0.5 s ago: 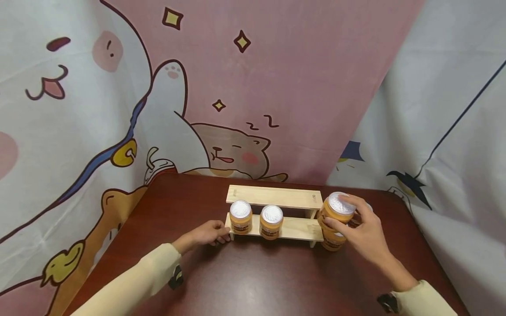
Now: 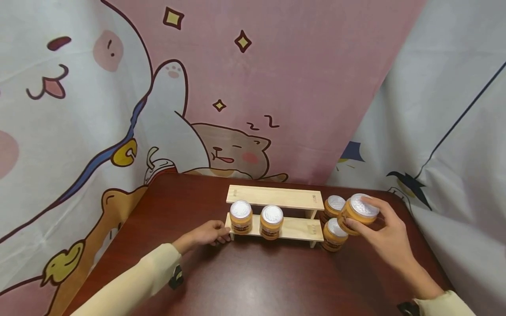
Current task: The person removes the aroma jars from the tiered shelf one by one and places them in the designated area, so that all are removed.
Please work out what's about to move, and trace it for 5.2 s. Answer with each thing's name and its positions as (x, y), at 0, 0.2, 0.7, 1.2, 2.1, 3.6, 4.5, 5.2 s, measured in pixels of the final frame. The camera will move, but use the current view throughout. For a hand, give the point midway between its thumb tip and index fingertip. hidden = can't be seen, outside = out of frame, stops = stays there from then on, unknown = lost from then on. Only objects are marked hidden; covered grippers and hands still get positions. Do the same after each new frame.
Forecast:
orange jar with white lid: (358, 213) (366, 215) (376, 220) (386, 228) (374, 240) (362, 238) stops
right hand: (362, 211) (371, 211) (381, 217) (392, 224) (379, 235) (366, 234) (367, 238) (370, 230)

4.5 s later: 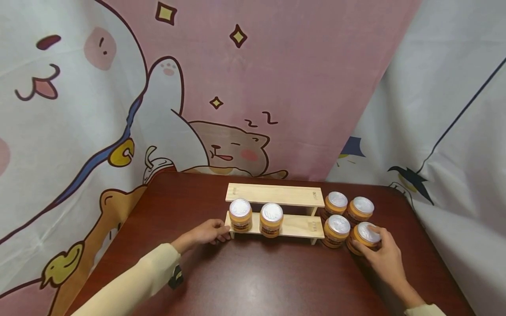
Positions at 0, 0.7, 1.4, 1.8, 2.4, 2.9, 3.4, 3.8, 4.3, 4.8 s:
orange jar with white lid: (271, 219) (271, 219) (271, 219) (271, 219) (271, 219) (271, 219) (271, 219) (271, 217) (274, 214) (282, 216)
right hand: (369, 235) (371, 227) (312, 218) (291, 221) (279, 221) (274, 222) (273, 221) (273, 218) (276, 215) (284, 217)

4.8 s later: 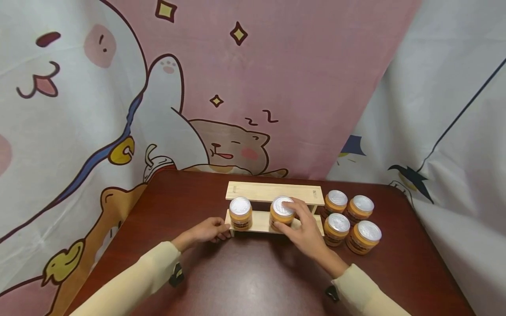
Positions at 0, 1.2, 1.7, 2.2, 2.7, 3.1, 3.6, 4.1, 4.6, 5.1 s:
orange jar with white lid: (282, 214) (299, 217) (300, 218) (305, 219) (309, 221) (312, 222) (317, 223) (322, 223) (326, 224) (329, 227)
right hand: (284, 215) (301, 218) (303, 219) (307, 220) (311, 222) (315, 223) (322, 223) (327, 218) (331, 220) (334, 223)

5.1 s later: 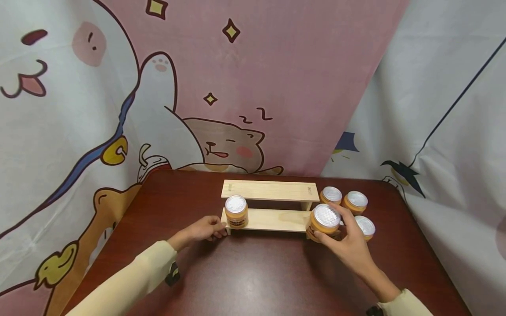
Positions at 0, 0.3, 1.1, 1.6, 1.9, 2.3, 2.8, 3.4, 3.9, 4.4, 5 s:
orange jar with white lid: (323, 223) (324, 224) (334, 230) (338, 234) (340, 238) (341, 244) (339, 249) (334, 249) stops
right hand: (328, 220) (329, 220) (339, 227) (344, 231) (346, 235) (348, 241) (345, 246) (340, 247) (339, 248) (340, 249) (341, 233)

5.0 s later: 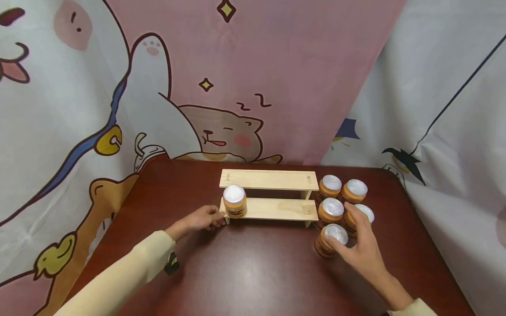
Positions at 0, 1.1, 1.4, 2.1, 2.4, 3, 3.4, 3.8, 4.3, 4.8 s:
orange jar with white lid: (235, 201) (235, 200) (235, 201) (235, 200) (237, 199) (241, 195) (245, 195) (253, 195) (265, 193) (276, 190)
right hand: (341, 223) (236, 200) (233, 200) (235, 199) (238, 198) (241, 195) (246, 193) (254, 193) (266, 192) (277, 188)

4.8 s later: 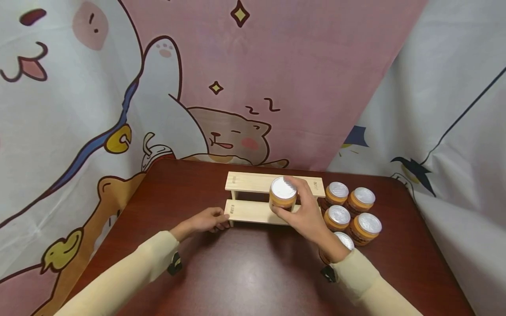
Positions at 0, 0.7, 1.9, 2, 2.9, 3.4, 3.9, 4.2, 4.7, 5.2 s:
orange jar with white lid: (282, 195) (296, 196) (305, 199) (306, 199) (321, 206) (331, 210) (339, 212) (343, 213) (347, 215) (349, 216)
right hand: (284, 193) (297, 193) (308, 197) (309, 197) (323, 205) (333, 208) (343, 209) (347, 210) (353, 213) (354, 214)

